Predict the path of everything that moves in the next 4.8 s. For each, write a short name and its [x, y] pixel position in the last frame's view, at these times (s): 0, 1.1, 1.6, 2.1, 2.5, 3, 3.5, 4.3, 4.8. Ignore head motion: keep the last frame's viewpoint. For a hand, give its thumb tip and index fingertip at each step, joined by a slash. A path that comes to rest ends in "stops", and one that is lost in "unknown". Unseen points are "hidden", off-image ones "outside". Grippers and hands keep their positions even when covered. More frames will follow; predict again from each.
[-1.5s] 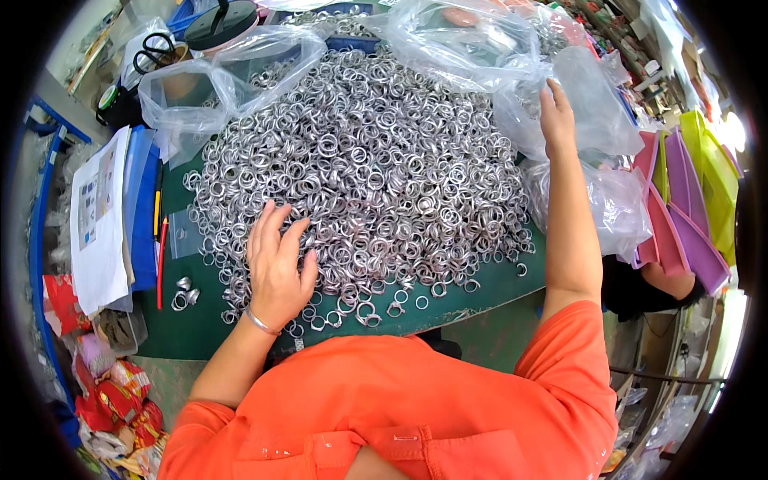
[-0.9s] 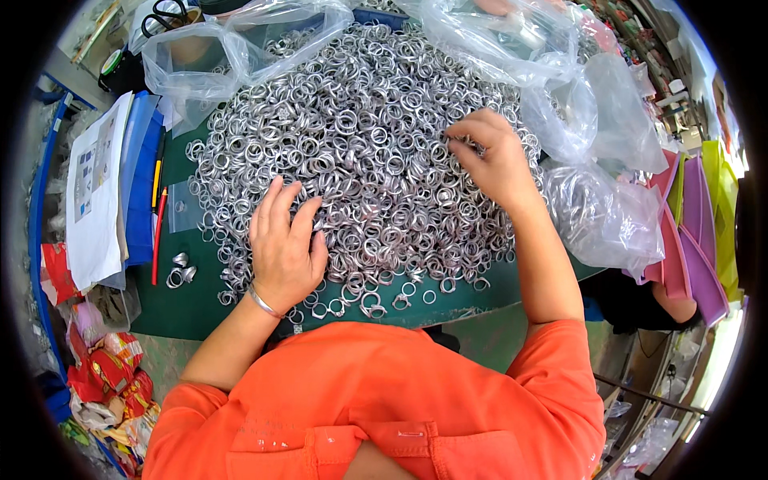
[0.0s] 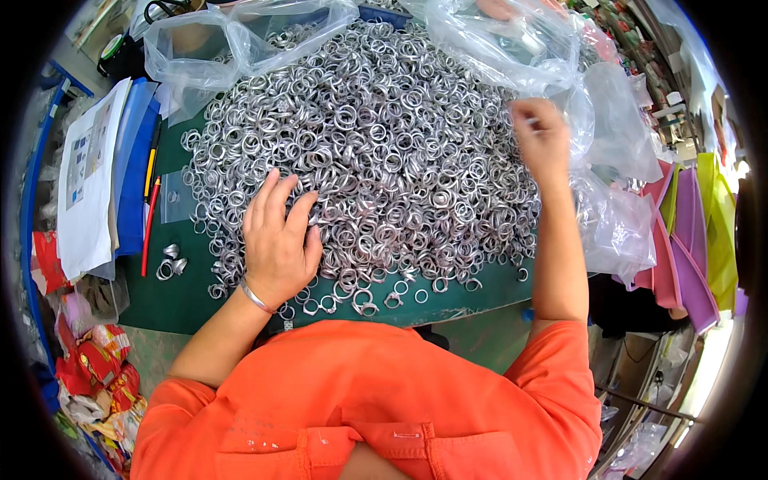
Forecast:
silver metal ring: hidden [417, 138] [299, 157] [253, 201] hidden hidden hidden hidden hidden
silver metal ring: hidden hidden [401, 123] [465, 140] hidden hidden hidden hidden hidden
silver metal ring: hidden hidden hidden hidden [345, 262] [410, 264] hidden hidden hidden
left hand: [308, 228]/[311, 194] [408, 139]/[407, 133] [298, 157]/[306, 141] [278, 204]/[281, 191] [317, 234]/[308, 227] [298, 235]/[298, 224] [327, 286]/[329, 281] [361, 327]/[365, 316] [359, 302]/[360, 292]
right hand: [515, 116]/[514, 105] [445, 153]/[439, 142] [412, 130]/[407, 120] [469, 127]/[454, 119] [349, 258]/[364, 255] [404, 261]/[397, 260] [385, 274]/[386, 266] [460, 287]/[459, 286] [461, 280]/[466, 279]

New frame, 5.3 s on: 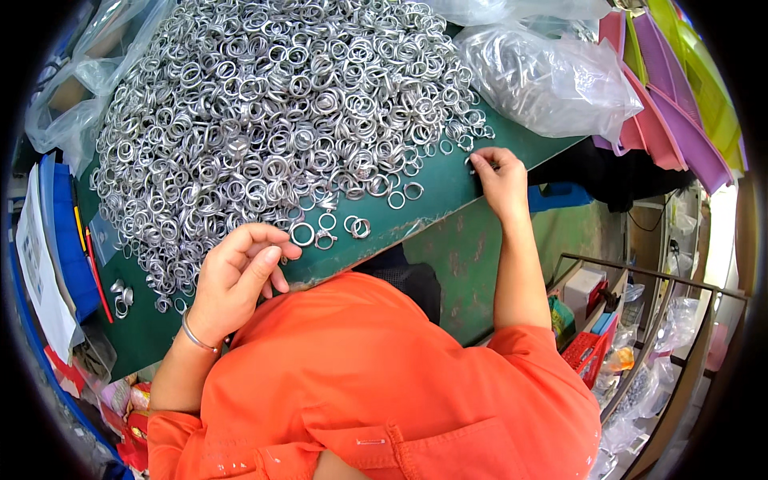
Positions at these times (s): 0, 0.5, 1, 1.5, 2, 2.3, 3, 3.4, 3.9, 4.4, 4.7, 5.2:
silver metal ring: [281, 254] [266, 246] [275, 254] [294, 253] [309, 271] [309, 268] [315, 254] hidden hidden hidden hidden hidden
left hand: [273, 247]/[283, 238] [257, 234]/[268, 230] [272, 252]/[271, 241] [287, 257]/[290, 255] [299, 270]/[301, 267] [302, 264]/[301, 262] [297, 256]/[299, 252] [260, 265]/[265, 257] [253, 273]/[245, 249] [253, 270]/[247, 246] [257, 272]/[252, 255] [266, 275]/[254, 256]
right hand: [477, 156]/[481, 155] [495, 149]/[500, 145] [473, 153]/[474, 145] [429, 163]/[436, 164] [432, 166]/[436, 157] [426, 168]/[430, 161] [333, 260]/[332, 248] [422, 184]/[423, 180] [442, 169]/[445, 166] [459, 175]/[457, 168] [450, 182]/[450, 175] [392, 208]/[401, 193]

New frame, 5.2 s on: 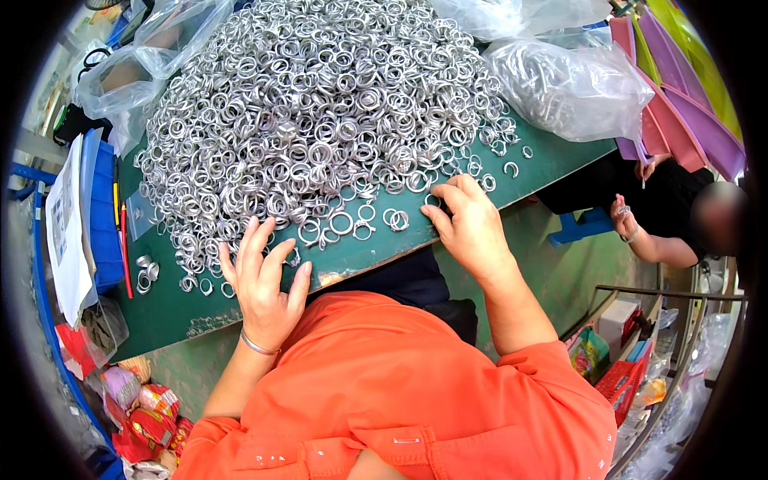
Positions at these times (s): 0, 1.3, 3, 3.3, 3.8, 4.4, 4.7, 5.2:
left hand: [299, 267]/[290, 244] [294, 268]/[290, 252] [296, 267]/[294, 255] [298, 268]/[295, 255] [402, 192]/[407, 190] [418, 177]/[421, 178] [383, 164]/[383, 149] [315, 160]/[345, 157]
right hand: [430, 210]/[439, 195] [515, 143]/[511, 130] [459, 145]/[457, 145] [449, 165]/[454, 159] [469, 143]/[466, 140] [435, 177]/[444, 177] [435, 176]/[443, 176] [361, 189]/[351, 167]

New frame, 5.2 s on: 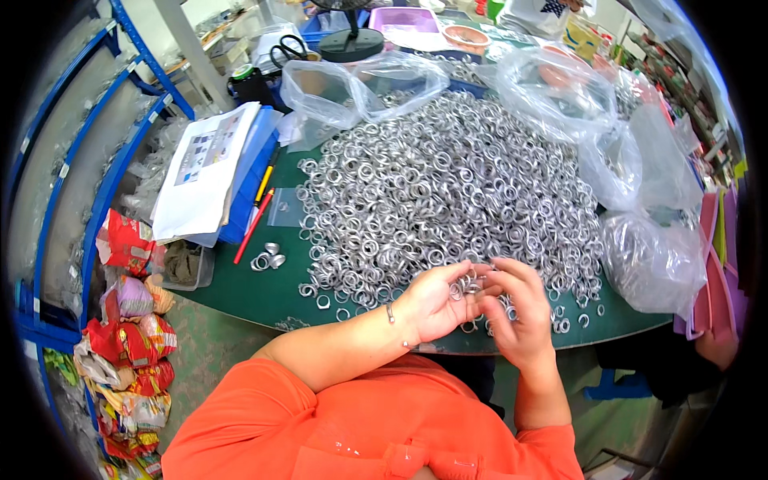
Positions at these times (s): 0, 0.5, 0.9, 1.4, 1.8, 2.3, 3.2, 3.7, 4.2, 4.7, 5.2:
handful of silver rings: [466, 287] [341, 93] hidden hidden hidden hidden hidden hidden hidden hidden hidden
small bunch of silver rings: hidden hidden hidden hidden hidden [564, 322] [562, 326] [555, 316] [568, 319] [509, 312] [552, 336]
left hand: [464, 258]/[486, 267] [328, 80]/[337, 80] [386, 165]/[381, 164] [367, 219]/[368, 210] [362, 222]/[365, 213] [393, 304]/[403, 298] [378, 314]/[387, 314] [395, 312]/[405, 314] [396, 312]/[405, 313] [483, 295]/[494, 297] [456, 125]/[467, 127]
right hand: [492, 297]/[495, 281] [479, 305]/[480, 296] [482, 308]/[480, 298] [482, 307]/[478, 299] [477, 310]/[475, 300] [514, 314]/[515, 306] [569, 328]/[575, 319] [550, 325]/[559, 310] [562, 315]/[569, 310] [500, 304]/[501, 291] [540, 332]/[544, 330]

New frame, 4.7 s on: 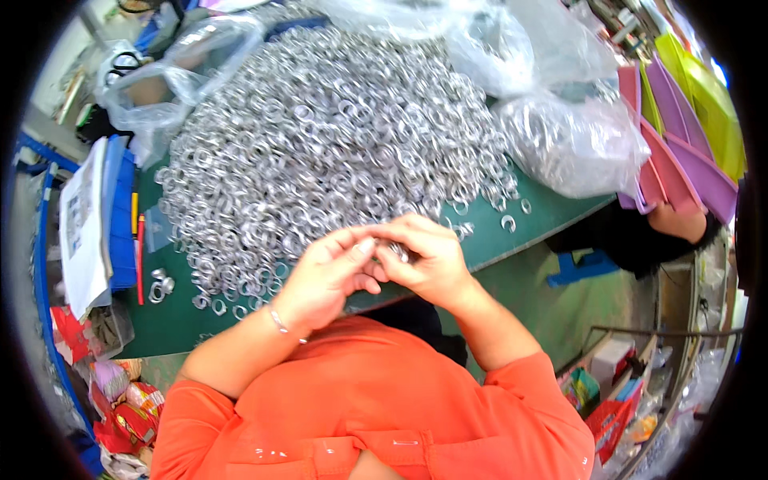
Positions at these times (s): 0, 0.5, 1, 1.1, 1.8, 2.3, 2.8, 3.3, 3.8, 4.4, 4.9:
small bunch of silver rings: [398, 252] [475, 254] [493, 233] [494, 215] [291, 124] [261, 113] [249, 61] hidden hidden hidden hidden
left hand: [364, 242]/[382, 237] [273, 69]/[288, 66] outside [310, 11]/[320, 13] [316, 100]/[328, 101] [292, 90]/[301, 89] [281, 34]/[298, 33] unknown
right hand: [391, 243]/[385, 229] [462, 252]/[466, 248] [469, 239]/[477, 238] [473, 220]/[480, 223] unknown

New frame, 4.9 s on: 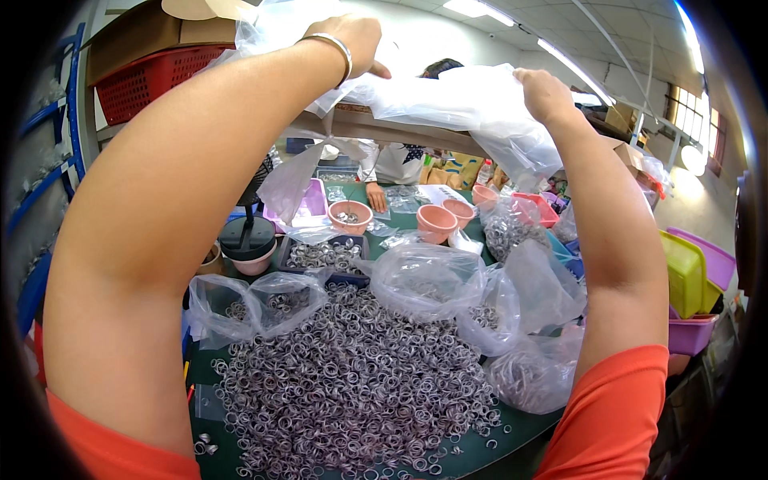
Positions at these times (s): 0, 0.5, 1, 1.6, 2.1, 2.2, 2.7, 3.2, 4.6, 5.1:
empty clear plastic bag: hidden hidden hidden hidden hidden hidden [432, 97] [437, 65] [402, 146] [413, 118]
left hand: [384, 73]/[357, 44] [341, 60]/[323, 53] [318, 47]/[314, 49] [314, 47]/[316, 49] [315, 48]/[318, 52] [314, 47]/[317, 51] [318, 50]/[312, 50] [314, 51]/[308, 53] [361, 158]/[361, 182] [362, 77]/[359, 102]
right hand: [527, 83]/[518, 76] [451, 77]/[444, 64] [482, 52]/[482, 56] [531, 32]/[526, 31] [546, 43]/[532, 27] [524, 68]/[516, 61] [418, 81]/[423, 73] [477, 33]/[473, 40] [461, 92]/[444, 88] [396, 116]/[425, 70]

